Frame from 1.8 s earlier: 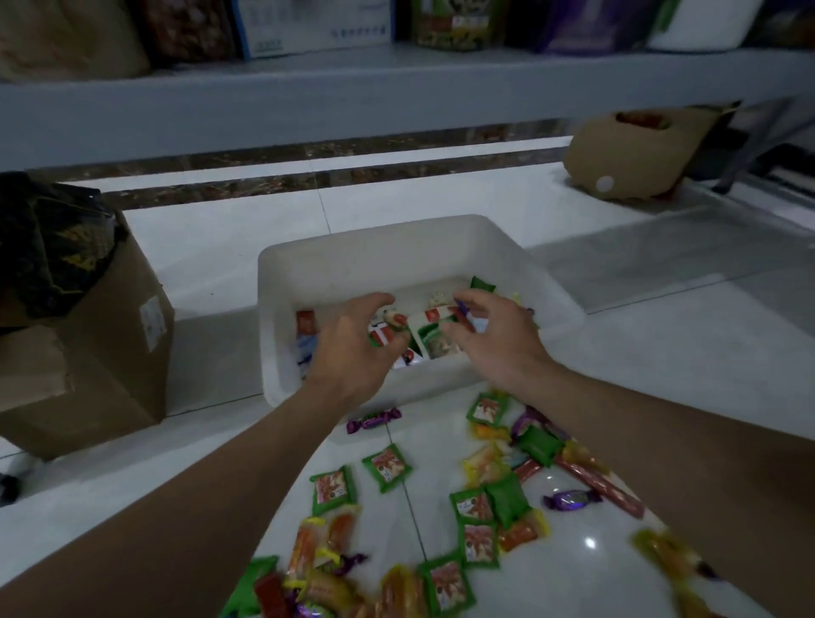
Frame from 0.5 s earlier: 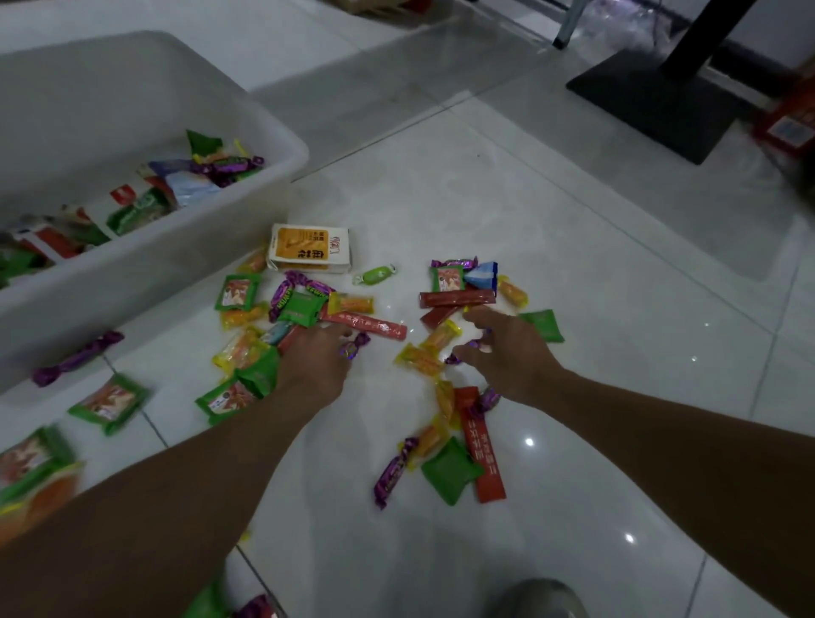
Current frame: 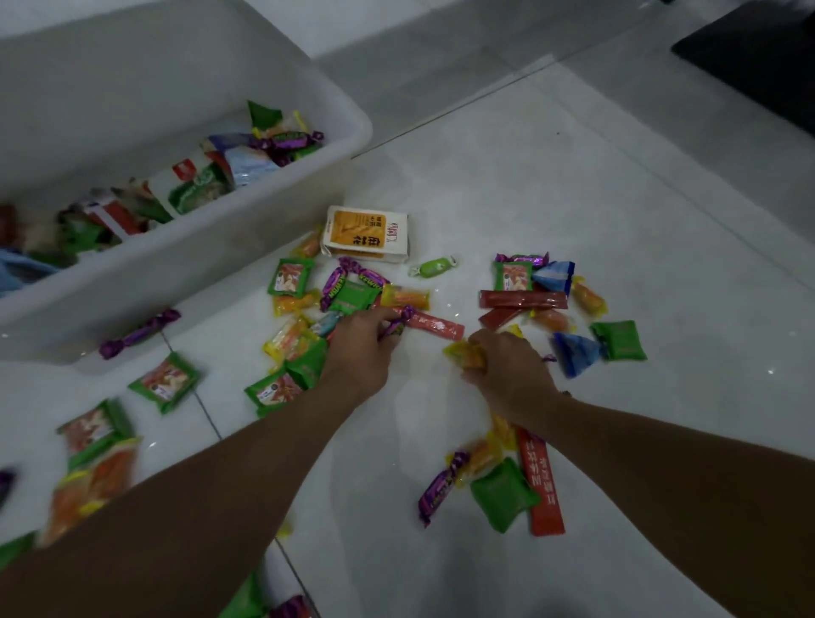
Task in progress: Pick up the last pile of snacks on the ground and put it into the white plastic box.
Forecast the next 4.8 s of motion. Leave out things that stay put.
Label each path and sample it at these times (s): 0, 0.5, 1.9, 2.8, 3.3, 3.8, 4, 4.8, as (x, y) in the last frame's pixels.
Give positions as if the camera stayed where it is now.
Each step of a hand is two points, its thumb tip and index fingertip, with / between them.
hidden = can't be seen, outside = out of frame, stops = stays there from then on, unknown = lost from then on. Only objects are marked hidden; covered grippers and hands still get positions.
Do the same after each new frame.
purple wrapped candy: (399, 320) (357, 271) hidden hidden hidden hidden hidden hidden
yellow-orange wrapped candy: (466, 354) (421, 315) (117, 149) hidden hidden hidden hidden hidden
purple wrapped candy: (533, 367) (533, 367) (533, 367) (533, 367) (533, 367) (528, 357) (515, 346) (397, 250)
blue triangular snack packet: (576, 353) (576, 353) (576, 353) (576, 353) (576, 353) (579, 350) (570, 352) (465, 283)
left hand: (396, 334)/(401, 314) (344, 282)/(351, 260) (37, 214)/(44, 198) (422, 253)/(409, 205) (559, 358)/(549, 310) (523, 358)/(513, 350) (511, 348)/(504, 342) (397, 262)/(385, 258)
right hand: (465, 368)/(470, 342) (426, 320)/(422, 308) (135, 158)/(134, 137) (508, 295)/(546, 243) (610, 368)/(644, 325) (578, 361)/(593, 323) (567, 362)/(571, 340) (472, 283)/(479, 309)

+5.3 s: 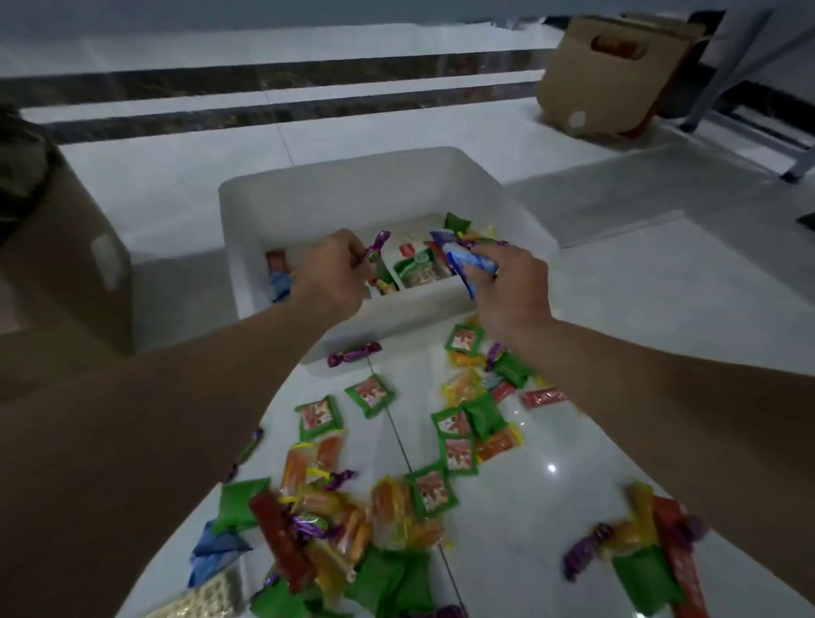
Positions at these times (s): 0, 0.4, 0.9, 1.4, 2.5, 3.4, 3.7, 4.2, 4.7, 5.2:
blue triangular snack packet: (467, 264) (407, 246) hidden hidden hidden hidden hidden hidden hidden hidden
plain green square packet: hidden hidden hidden hidden (769, 462) (759, 443) (740, 395) (559, 268) (425, 232) (401, 264)
pair of dark red stick packets: hidden hidden hidden hidden (653, 402) (649, 396) (639, 351) (485, 241) (354, 225) (345, 294)
left hand: (370, 266)/(367, 263) (364, 272)/(360, 272) (377, 268)/(367, 247) (533, 296)/(521, 267) (654, 413)/(656, 382) (650, 402)/(636, 399) (634, 363)/(631, 367) (479, 260)/(472, 257) (349, 239)/(342, 240) (343, 270)/(333, 269)
right hand: (473, 262)/(474, 246) (406, 237)/(409, 224) (444, 241)/(447, 229) (597, 316)/(624, 285) (760, 467)/(758, 432) (738, 447)/(741, 426) (716, 392)/(726, 381) (542, 268)/(558, 250) (421, 225)/(430, 211) (401, 241)/(409, 223)

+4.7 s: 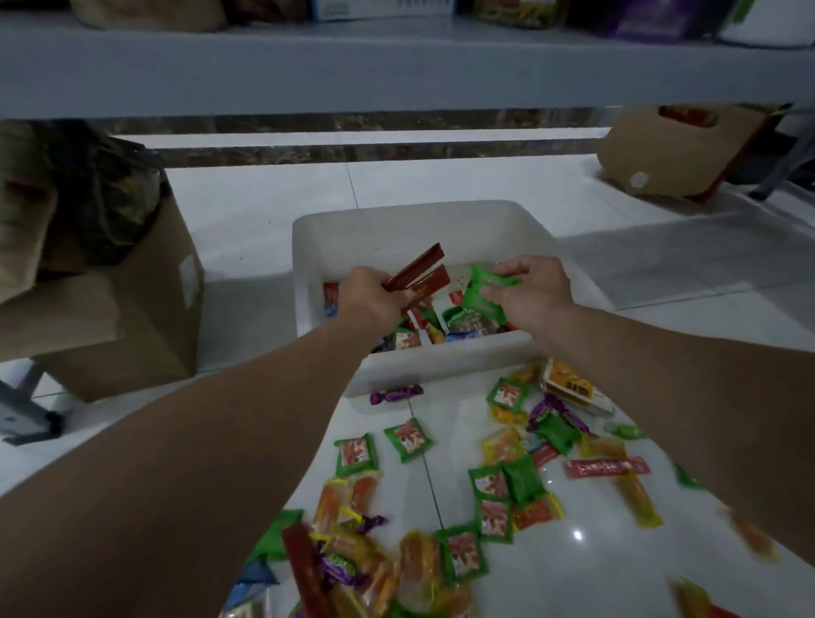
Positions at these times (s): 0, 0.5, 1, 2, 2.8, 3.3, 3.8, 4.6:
plain green square packet: (488, 293) (460, 319) hidden hidden hidden hidden hidden hidden
pair of dark red stick packets: (418, 276) (397, 338) (396, 339) (394, 342) (394, 342) (394, 342) (394, 342) hidden
pair of green picture packets: (492, 502) (492, 502) (492, 502) (492, 502) (464, 480) (452, 468) (467, 428) (444, 321)
yellow-orange wrapped candy: (502, 446) (502, 446) (502, 446) (502, 446) (495, 447) (482, 456) (497, 421) (512, 313)
left hand: (411, 289)/(404, 288) (400, 315)/(389, 312) (421, 319)/(406, 292) (511, 515)/(490, 450) (467, 496)/(464, 456) (460, 486)/(455, 448) (482, 447)/(472, 407) (459, 337)/(451, 300)
right hand: (483, 284)/(493, 271) (459, 295)/(469, 277) (448, 323)/(456, 290) (531, 443)/(524, 409) (499, 467)/(489, 432) (493, 465)/(484, 447) (498, 433)/(504, 426) (508, 312)/(514, 306)

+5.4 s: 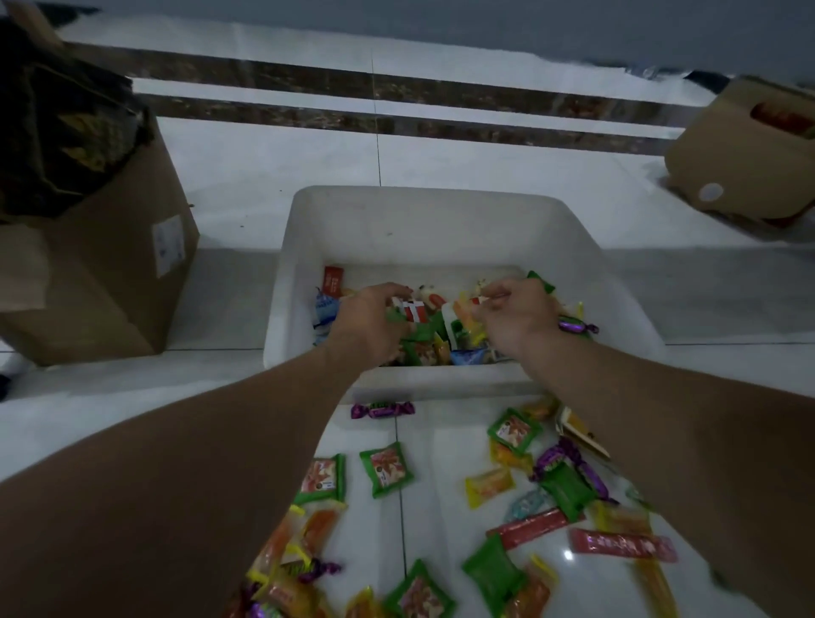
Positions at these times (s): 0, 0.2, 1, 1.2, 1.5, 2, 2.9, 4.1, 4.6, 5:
yellow-orange wrapped candy: (470, 319) (456, 337) hidden hidden hidden hidden hidden hidden hidden hidden
dark red stick packet: (231, 611) (231, 611) (231, 611) (231, 611) (231, 611) outside (236, 570) (373, 368) (398, 294) (391, 284)
bunch of purple wrapped candies: outside outside outside outside outside (264, 615) (317, 556) (481, 386) (486, 317) (483, 302)
left hand: (414, 325)/(411, 293) (404, 311)/(394, 284) (246, 556)/(206, 498) (229, 615)/(191, 554) outside/(207, 578) outside/(195, 594) outside/(240, 573) (380, 424)/(378, 371) (416, 337)/(400, 285) (401, 321)/(392, 279)
right hand: (469, 303)/(479, 296) (463, 310)/(480, 283) (317, 522)/(346, 457) (309, 542)/(332, 473) (296, 570)/(317, 492) outside/(254, 553) (311, 589)/(318, 541) (467, 408)/(486, 376) (474, 330)/(493, 307) (473, 312)/(486, 296)

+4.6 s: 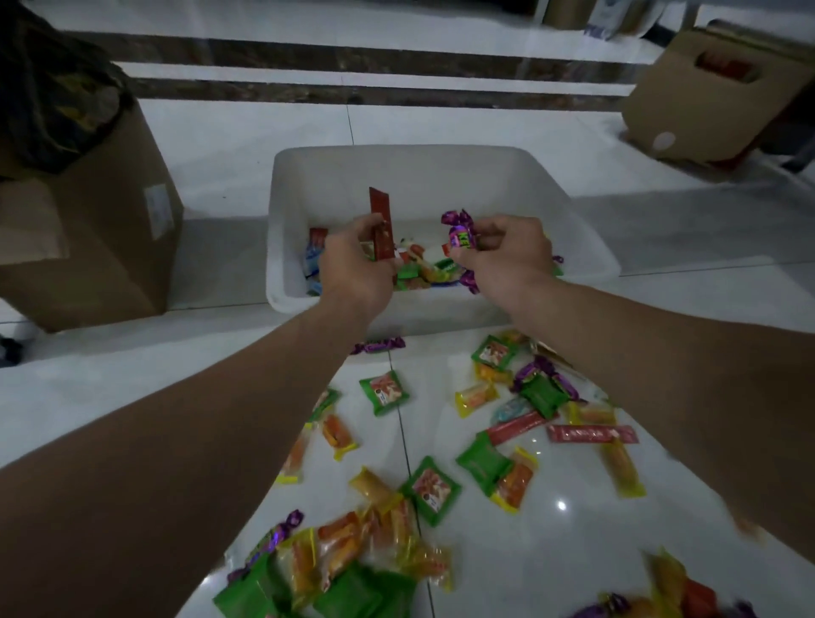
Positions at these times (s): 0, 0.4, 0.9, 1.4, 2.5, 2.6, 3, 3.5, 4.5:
dark red stick packet: (382, 224) (375, 224) hidden hidden (354, 272) (354, 272) (354, 272) (354, 272) hidden
bunch of purple wrapped candies: (460, 233) (458, 233) (435, 278) hidden hidden hidden hidden hidden hidden
clear cracker packet: outside outside outside outside (182, 561) (188, 552) (170, 554) (147, 566) (277, 335)
blue triangular snack packet: (177, 517) (177, 517) (177, 517) (177, 517) (177, 517) (177, 517) (165, 511) (151, 514) (363, 290)
left hand: (401, 258)/(383, 216) (387, 256)/(375, 221) (379, 245)/(364, 211) (221, 295)/(194, 239) (190, 584)/(191, 491) (195, 574)/(192, 487) (182, 581)/(162, 486) (133, 604)/(127, 552) (284, 378)/(254, 335)
right hand: (450, 245)/(465, 226) (450, 244)/(460, 228) (436, 248)/(440, 229) (274, 284)/(292, 242) (219, 485)/(220, 421) (219, 492)/(215, 434) (172, 521)/(180, 487) (173, 498)/(182, 499) (390, 291)/(390, 308)

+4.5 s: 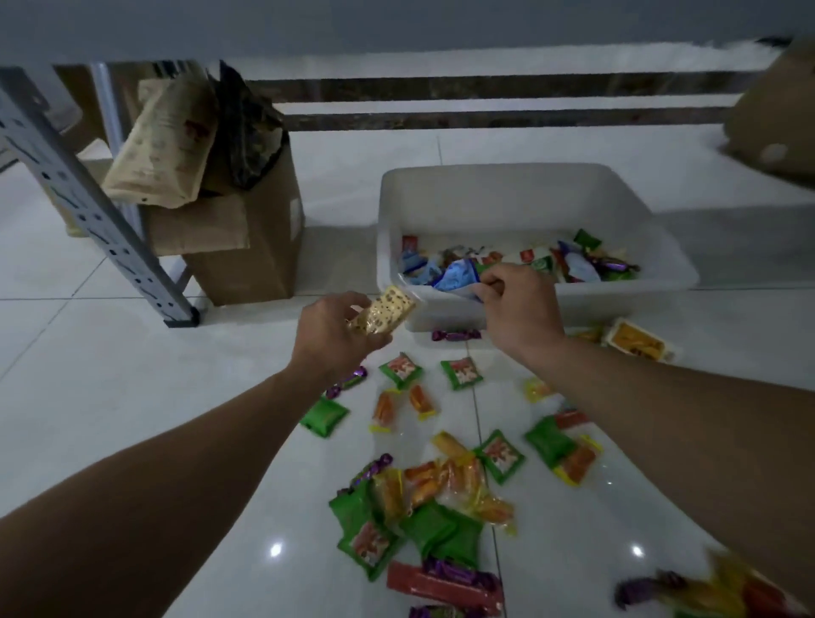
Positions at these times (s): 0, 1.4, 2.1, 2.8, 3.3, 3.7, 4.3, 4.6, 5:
clear cracker packet: (385, 312) (488, 253) (488, 253) (488, 253) (488, 253) (488, 253) (488, 253) (488, 253) hidden
blue triangular snack packet: (458, 276) (537, 275) hidden hidden hidden hidden hidden hidden hidden
yellow-orange wrapped candy: (692, 469) (692, 469) (692, 469) (692, 469) (683, 463) (677, 457) (658, 442) (650, 378) (562, 244)
orange wrapped candy: hidden hidden hidden outside outside (814, 512) (743, 470) (741, 404) (623, 246)
left hand: (394, 340)/(373, 308) (488, 247)/(467, 234) (603, 351)/(580, 318) (752, 507)/(738, 456) (709, 483)/(697, 464) (669, 467)/(682, 468) (662, 454)/(677, 443) (654, 386)/(674, 370) (574, 267)/(585, 237)
right hand: (480, 279)/(478, 292) (560, 253)/(562, 243) (652, 361)/(672, 340) outside outside (785, 524)/(806, 509) (756, 480)/(750, 464) (741, 401)/(741, 399) (621, 247)/(623, 246)

